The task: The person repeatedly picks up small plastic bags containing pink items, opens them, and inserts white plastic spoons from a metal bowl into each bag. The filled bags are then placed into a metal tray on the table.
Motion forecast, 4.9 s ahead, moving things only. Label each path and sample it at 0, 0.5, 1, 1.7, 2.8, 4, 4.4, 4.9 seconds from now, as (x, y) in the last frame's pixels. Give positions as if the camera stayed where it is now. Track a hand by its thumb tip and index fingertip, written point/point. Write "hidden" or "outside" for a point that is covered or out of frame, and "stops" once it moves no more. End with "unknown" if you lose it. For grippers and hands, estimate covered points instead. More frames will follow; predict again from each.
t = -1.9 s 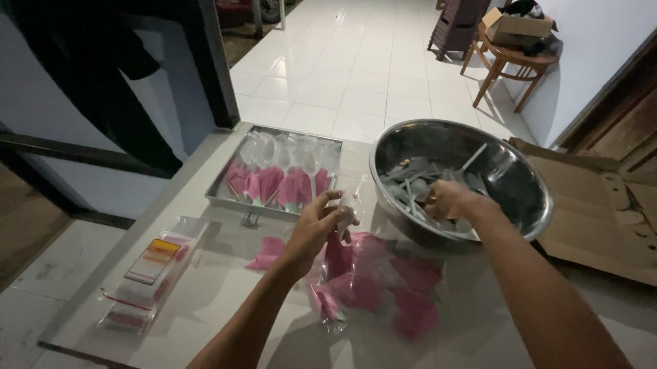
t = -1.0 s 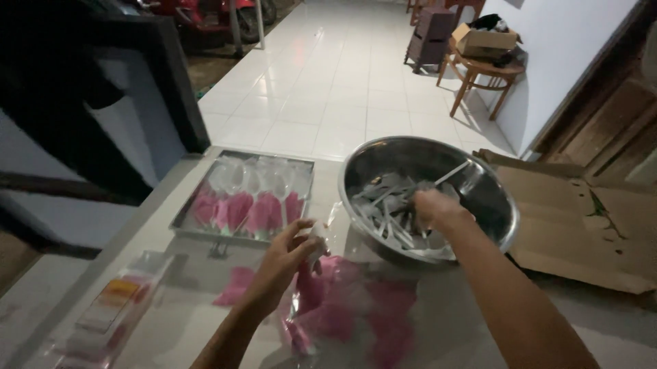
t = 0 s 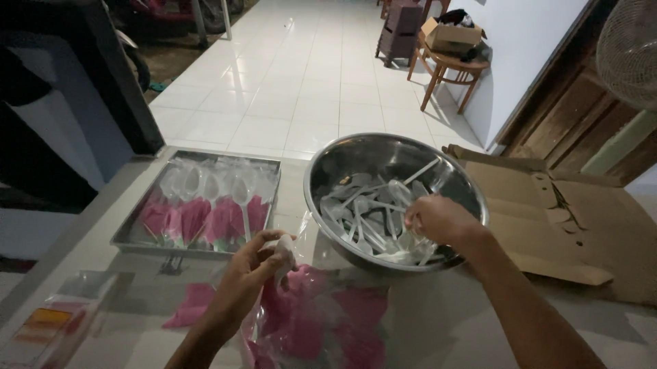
clear bag with pink napkin and spoon: (279, 282) (279, 283) (281, 301) (277, 300) (256, 295) (255, 298) (254, 300) (291, 261)
thin toothpick: hidden hidden (349, 220) (314, 245) hidden hidden hidden hidden
left hand: (283, 254)/(289, 241) (286, 253)/(291, 236) (298, 267)/(302, 243) (298, 265)/(305, 244) (282, 259)/(293, 238) (285, 260)/(294, 239) (288, 261)/(296, 238) (298, 276)/(304, 260)
right hand: (422, 217)/(409, 231) (424, 218)/(425, 218) (373, 220)/(366, 217) (332, 234)/(325, 226) (312, 245)/(305, 235) (306, 236)/(298, 222) (304, 244)/(300, 231) (333, 209)/(340, 169)

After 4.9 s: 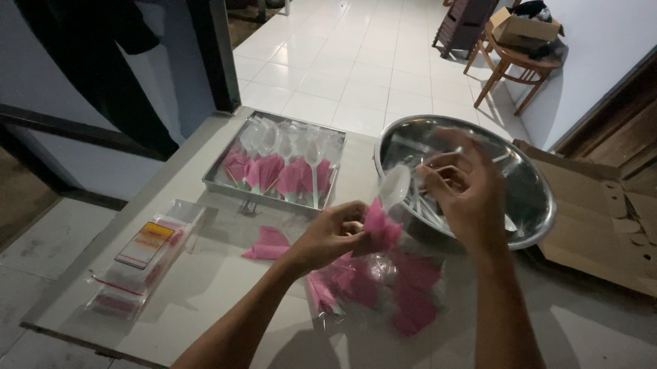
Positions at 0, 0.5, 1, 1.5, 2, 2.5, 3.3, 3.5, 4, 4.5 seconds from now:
clear bag with pink napkin and spoon: (386, 213) (273, 163) (264, 155) (263, 161) stops
clear bag with pink napkin: hidden (358, 241) (358, 241) (358, 241) (361, 243) (359, 248) (372, 249) (373, 245) (378, 237) (375, 235)
left hand: (374, 234)/(379, 222) (284, 176)/(271, 150) (296, 182)/(289, 166) (325, 198)/(331, 195) (357, 242)/(358, 228) (358, 233)/(361, 225) (358, 217)/(362, 211) (363, 228)/(367, 220) (370, 217)/(373, 221) (363, 214)/(366, 220)
right hand: (426, 173)/(438, 136) (456, 172)/(451, 154) (472, 188)/(467, 172) (448, 208)/(441, 195) (449, 211)/(440, 201) (454, 205)/(448, 189) (421, 197)/(415, 185) (370, 234)/(365, 210) (395, 205)/(391, 198) (386, 201)/(384, 191)

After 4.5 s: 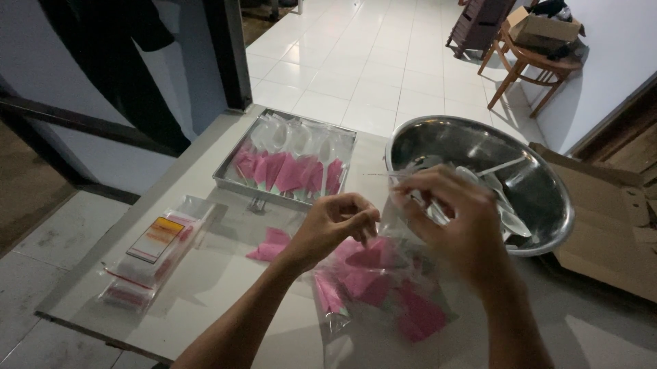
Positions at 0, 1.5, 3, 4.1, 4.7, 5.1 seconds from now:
clear bag with pink napkin: (384, 236) (377, 235) (367, 202) stops
white plastic spoon: hidden hidden hidden (487, 209) (503, 165) (488, 175)
left hand: (373, 214)/(375, 220) (377, 230)/(382, 206) (351, 211)/(365, 185) (357, 216)/(363, 185) stops
right hand: (396, 201)/(395, 191) (395, 221)/(387, 215) (399, 213)/(381, 192) (492, 223)/(499, 228) (524, 206)/(521, 203) (519, 206)/(512, 166)

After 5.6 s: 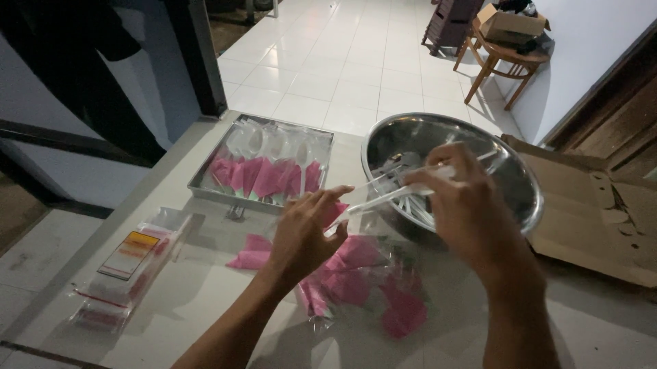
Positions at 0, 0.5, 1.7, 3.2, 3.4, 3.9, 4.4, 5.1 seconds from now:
clear bag with pink napkin: (347, 207) (345, 213) (348, 216) (266, 153) (261, 162) (255, 167) stops
white plastic spoon: (395, 194) (356, 209) (356, 209) (273, 137) (276, 152) (274, 159) stops
white plastic spoon: hidden hidden hidden hidden hidden hidden (456, 199) (453, 178)
left hand: (345, 224)/(350, 190) (349, 227)/(351, 193) (358, 235)/(356, 196) (274, 172)/(254, 142) (271, 181)/(257, 154) (256, 188)/(255, 172) (266, 183)/(259, 168) (339, 237)/(345, 222)
right hand: (437, 195)/(407, 176) (403, 201)/(394, 175) (387, 192)/(381, 181) (445, 151)/(458, 119) (462, 154)/(466, 127) (465, 192)/(462, 188) (457, 215)/(459, 212) (461, 215)/(457, 200)

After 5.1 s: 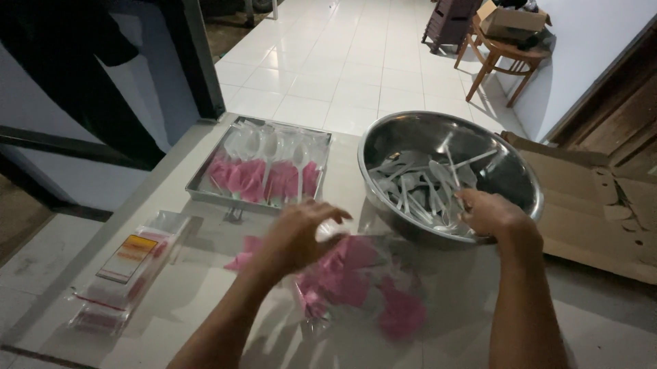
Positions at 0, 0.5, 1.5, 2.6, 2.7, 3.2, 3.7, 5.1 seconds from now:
clear bag with pink napkin: (349, 251) (347, 248) (354, 248) (335, 231) (330, 236) (351, 251) (355, 251) (351, 245)
white plastic spoon: (455, 177) (460, 198) (382, 262) (407, 215) (425, 219) (441, 161) (387, 196) (363, 219)
left hand: (340, 239)/(345, 223) (350, 254)/(361, 238) (358, 248)/(360, 240) (333, 197)/(333, 198) (337, 205)/(336, 208) (358, 235)/(359, 231) (360, 236)/(364, 233) (364, 226)/(366, 225)
right hand: (463, 215)/(459, 200) (477, 206)/(467, 191) (379, 249)/(364, 248) (412, 208)/(400, 201) (419, 205)/(416, 193) (480, 136)/(493, 130) (412, 176)/(419, 149) (391, 198)/(386, 190)

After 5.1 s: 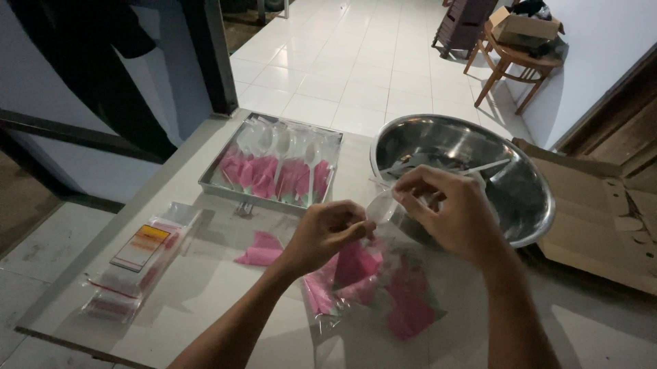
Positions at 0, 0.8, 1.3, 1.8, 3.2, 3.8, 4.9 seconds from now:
clear bag with pink napkin: (363, 244) (369, 223) (265, 170) (256, 165) stops
white plastic spoon: (376, 218) (378, 211) (269, 155) (261, 154) stops
clear bag with pink napkin: hidden hidden (339, 256) (339, 256) (341, 253) (348, 254) (379, 219)
white plastic spoon: hidden hidden hidden hidden (474, 171) (495, 137) (407, 219)
left hand: (375, 226)/(376, 225) (375, 242)/(374, 219) (283, 174)/(270, 160) (291, 191)/(289, 168) (346, 275)/(360, 238) (354, 247)/(345, 233) (339, 205)/(341, 207)
right hand: (403, 199)/(397, 191) (397, 193)/(400, 191) (461, 161)/(469, 138) (477, 191)/(474, 187) (477, 207)/(470, 199) (499, 167)/(504, 152) (407, 228)/(402, 214)

